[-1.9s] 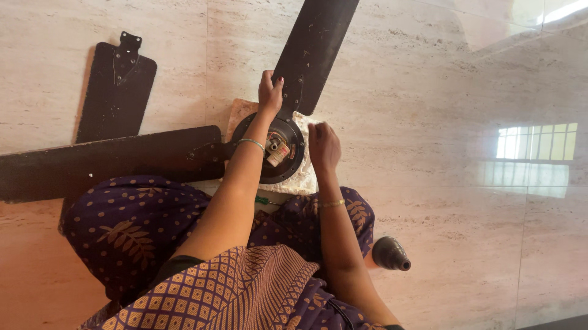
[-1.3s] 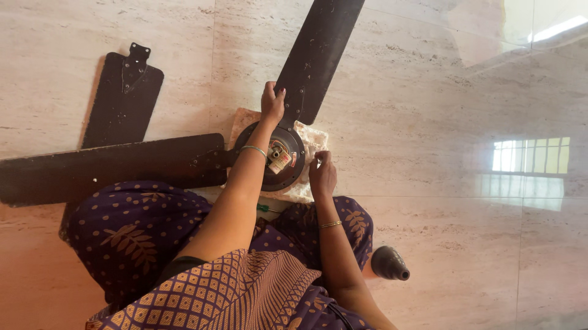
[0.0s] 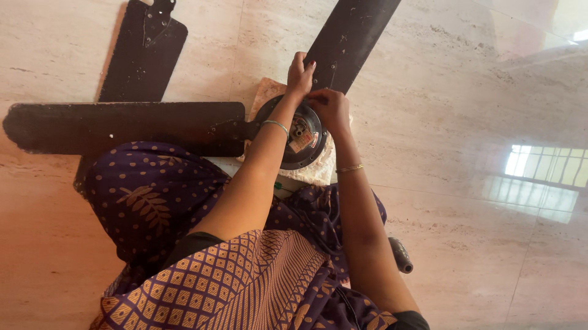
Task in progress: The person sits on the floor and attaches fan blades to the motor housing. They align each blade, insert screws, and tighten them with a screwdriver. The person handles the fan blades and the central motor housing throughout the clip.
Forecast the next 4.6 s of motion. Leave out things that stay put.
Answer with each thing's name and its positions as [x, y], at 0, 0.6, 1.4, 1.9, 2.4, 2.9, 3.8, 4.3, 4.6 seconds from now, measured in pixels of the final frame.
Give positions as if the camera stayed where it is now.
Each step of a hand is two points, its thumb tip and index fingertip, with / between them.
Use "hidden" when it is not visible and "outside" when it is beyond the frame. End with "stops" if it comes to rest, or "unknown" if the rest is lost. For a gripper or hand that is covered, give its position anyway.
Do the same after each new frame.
dark brown fan blade: [351, 32] [359, 27] [362, 22] [365, 10] [365, 4] [351, 20] [369, 4] [370, 6] [364, 5]
left hand: [313, 62]/[307, 56] [312, 61]/[308, 54] [312, 61]/[308, 53] [312, 63]/[306, 54] [311, 63]/[309, 51] [308, 58]/[304, 49] [317, 55]/[315, 46] [318, 53]/[316, 46] [319, 49]/[314, 45]
right hand: [310, 101]/[311, 94] [307, 92]/[309, 91] [312, 88]/[313, 89] [306, 94]/[307, 93] [310, 94]/[310, 97] [304, 96]/[305, 95] [305, 94]/[307, 95] stops

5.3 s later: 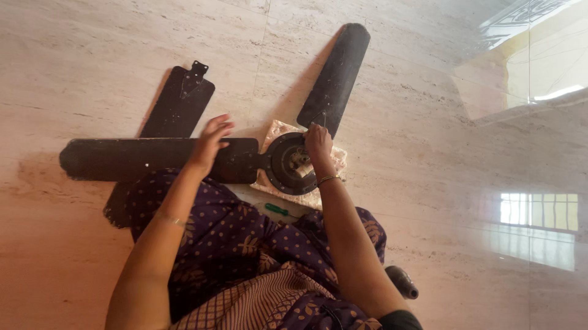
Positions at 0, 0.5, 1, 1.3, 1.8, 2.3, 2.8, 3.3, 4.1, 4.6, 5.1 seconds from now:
small metal screw: hidden hidden hidden hidden [308, 204] [317, 194] [300, 126] hidden hidden hidden hidden
left hand: [224, 126]/[227, 118] [172, 150]/[180, 140] [209, 156]/[214, 139] [234, 167]/[239, 151] [255, 175]/[251, 168] [263, 197]/[260, 180] [256, 183]/[257, 176] [259, 184]/[257, 176] [258, 186]/[256, 180] stops
right hand: [306, 133]/[308, 135] [320, 128]/[322, 137] [334, 184]/[333, 185] [312, 206]/[320, 203] [310, 205]/[314, 207] [317, 192]/[324, 193] [301, 128]/[302, 124] [307, 126]/[307, 126] [303, 129]/[310, 127] stops

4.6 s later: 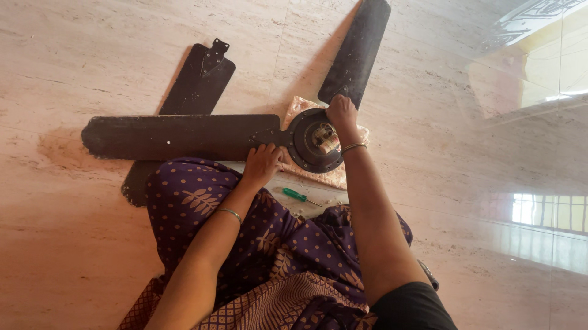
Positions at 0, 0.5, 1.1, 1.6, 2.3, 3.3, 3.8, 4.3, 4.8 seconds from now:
green-handled screwdriver: [299, 196] [299, 196] [299, 196] [299, 196] [299, 196] [337, 185] [361, 114] [346, 99] [337, 98]
left hand: [282, 169]/[278, 159] [281, 167]/[278, 159] [279, 167]/[278, 159] [279, 166]/[278, 158] [278, 163]/[279, 154] [276, 161]/[276, 137] [278, 159]/[279, 138] [276, 153]/[279, 135] [276, 154]/[278, 136]
right hand: [328, 107]/[334, 106] [328, 110]/[331, 107] [328, 99]/[337, 107] [327, 110]/[332, 111] [336, 145]/[335, 143] [334, 185]/[337, 177] [364, 113]/[366, 106] [353, 100]/[349, 90] [344, 95]/[336, 85]

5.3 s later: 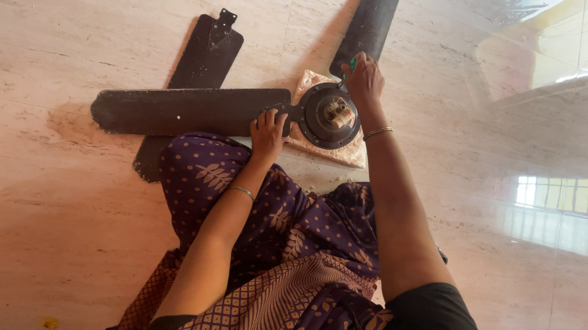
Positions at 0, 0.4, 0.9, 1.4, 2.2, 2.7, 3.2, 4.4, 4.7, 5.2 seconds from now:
green-handled screwdriver: [350, 68] [348, 77] [350, 80] [352, 81] [349, 80] [348, 79] [346, 82] [348, 83] stops
right hand: [343, 65]/[355, 63] [346, 64]/[364, 58] [349, 72]/[367, 66] [354, 81]/[357, 70] [355, 78]/[353, 70] [345, 78]/[355, 76] [345, 81]/[354, 77] [346, 89]/[357, 73] [344, 70]/[344, 69] [355, 72]/[363, 79]

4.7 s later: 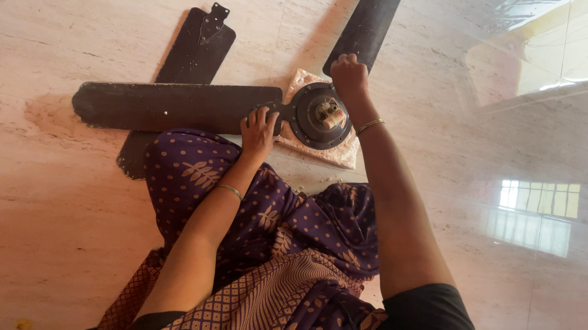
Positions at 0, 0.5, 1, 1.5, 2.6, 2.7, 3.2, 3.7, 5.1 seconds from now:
green-handled screwdriver: [345, 85] [347, 86] [368, 111] [357, 96] [348, 91] stops
right hand: [340, 71]/[340, 71] [350, 74]/[358, 81] [363, 116]/[370, 108] [356, 99]/[359, 94] [357, 87]/[362, 81] [360, 82]/[362, 81] [356, 80]/[356, 81] [360, 80]/[360, 82] [354, 90]/[358, 86]

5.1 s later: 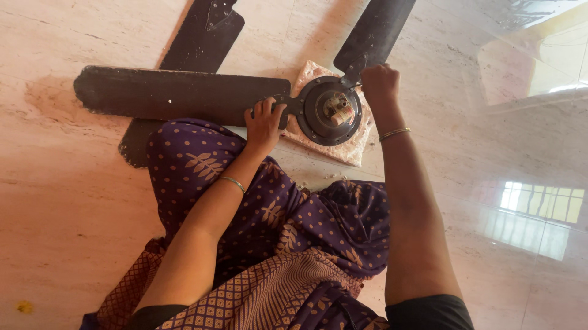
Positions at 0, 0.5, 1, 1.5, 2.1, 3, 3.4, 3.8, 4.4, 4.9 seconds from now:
green-handled screwdriver: [358, 85] [357, 84] [358, 83] [358, 82] [355, 84] [369, 125] [375, 145] [370, 165] [365, 173] [360, 174]
left hand: [282, 128]/[283, 103] [281, 128]/[283, 103] [284, 131]/[285, 103] [281, 129]/[283, 103] [280, 129]/[283, 104] [280, 130]/[282, 105] [280, 127]/[282, 103] [287, 140]/[279, 111] [267, 120]/[261, 105] [273, 121]/[270, 108]
right hand: [366, 85]/[370, 81] [367, 81]/[369, 79] [359, 89]/[370, 67] [365, 79]/[370, 77] [364, 70]/[365, 72] [355, 77]/[356, 82] [377, 139]/[376, 139] [366, 162]/[368, 158] [362, 177]/[367, 166] [357, 178]/[362, 166]

